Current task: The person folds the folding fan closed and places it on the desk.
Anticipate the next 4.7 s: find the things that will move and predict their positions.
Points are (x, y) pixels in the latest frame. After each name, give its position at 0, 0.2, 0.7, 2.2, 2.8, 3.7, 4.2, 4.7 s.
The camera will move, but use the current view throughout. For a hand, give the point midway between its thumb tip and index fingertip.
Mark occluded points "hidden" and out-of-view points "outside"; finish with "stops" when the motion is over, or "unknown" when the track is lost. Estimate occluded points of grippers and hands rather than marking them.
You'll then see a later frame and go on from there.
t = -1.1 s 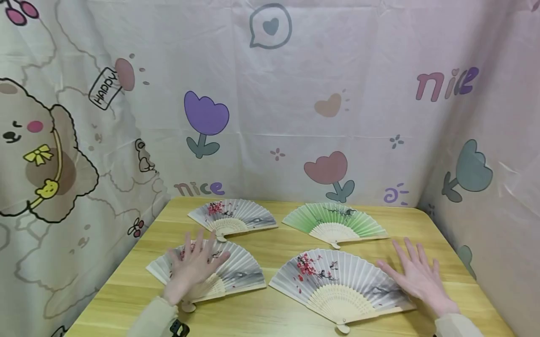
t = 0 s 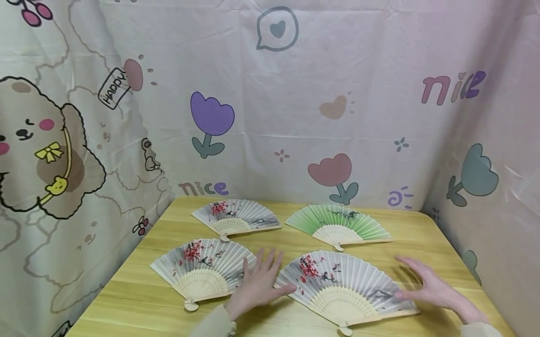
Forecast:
gray folding fan with red blossoms: (344, 286) (344, 286) (344, 285) (343, 288) (343, 286) (340, 276) (338, 271) (335, 261)
left hand: (284, 272) (291, 276) (294, 283) (290, 284) (290, 281) (286, 270) (284, 266) (282, 261)
right hand: (395, 278) (394, 281) (396, 289) (395, 301) (395, 301) unknown

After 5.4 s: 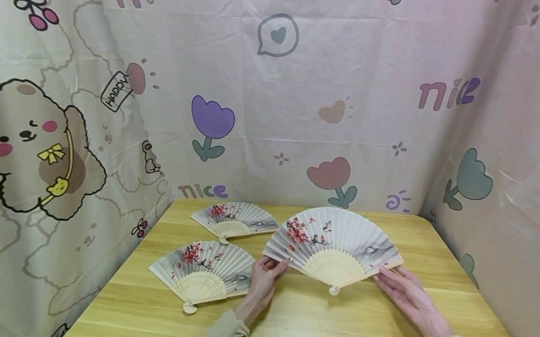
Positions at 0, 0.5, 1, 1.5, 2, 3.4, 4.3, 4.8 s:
gray folding fan with red blossoms: (333, 246) (335, 243) (336, 240) (337, 237) (333, 240) (327, 249) (326, 250) (324, 255)
left hand: (281, 259) (282, 256) (285, 254) (287, 252) (293, 255) (303, 262) stops
right hand: (384, 272) (370, 267) (360, 266) (351, 267) (347, 268) (338, 274) (337, 277) (335, 278)

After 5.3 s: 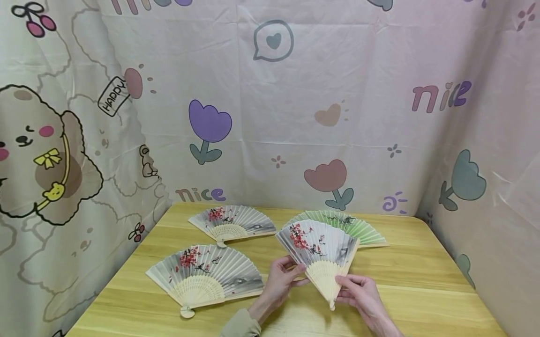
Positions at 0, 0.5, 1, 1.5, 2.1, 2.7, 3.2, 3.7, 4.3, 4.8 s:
gray folding fan with red blossoms: (321, 258) (320, 259) (320, 259) (322, 260) (322, 260) (318, 261) (316, 265) (316, 268) (315, 272) (315, 275)
right hand: (332, 282) (329, 283) (329, 282) (328, 283) (328, 284) (324, 288) (323, 292) (321, 296) (320, 299) (320, 303)

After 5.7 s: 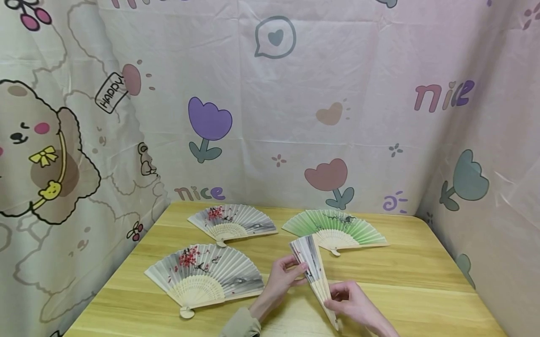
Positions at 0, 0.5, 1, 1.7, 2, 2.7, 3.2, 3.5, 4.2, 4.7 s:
gray folding fan with red blossoms: (316, 276) (315, 277) (316, 278) (315, 278) (315, 278) (316, 280) (316, 282) (316, 282) (323, 280) (327, 279)
left hand: (303, 266) (303, 266) (303, 267) (303, 265) (303, 266) (304, 265) (303, 266) (304, 266) (310, 262) (316, 261)

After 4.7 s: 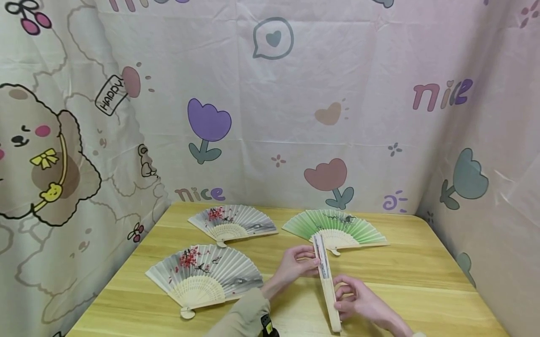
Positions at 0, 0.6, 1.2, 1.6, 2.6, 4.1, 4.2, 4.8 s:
gray folding fan with red blossoms: (327, 279) (334, 285) (349, 289) (356, 291) (363, 296) stops
left hand: (315, 260) (324, 267) (337, 270) (345, 273) (347, 277) (331, 266) (328, 264) (311, 251)
right hand: (328, 301) (336, 306) (350, 308) (359, 308) (364, 306) (364, 276) (365, 273) (369, 261)

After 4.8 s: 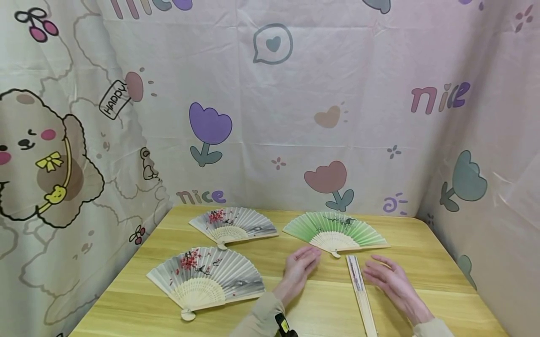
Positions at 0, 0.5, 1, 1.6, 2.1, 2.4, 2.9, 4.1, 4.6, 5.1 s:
green folding fan: (336, 231) (336, 231) (336, 231) (334, 231) (335, 231) (337, 230) (334, 225) (324, 224) stops
left hand: (311, 253) (304, 247) (302, 244) (302, 245) (302, 245) (304, 245) (306, 245) (298, 240) (298, 241) (295, 243)
right hand: (368, 263) (370, 256) (366, 250) (361, 248) (358, 245) (360, 243) (358, 242) (350, 241) (339, 244) (331, 250)

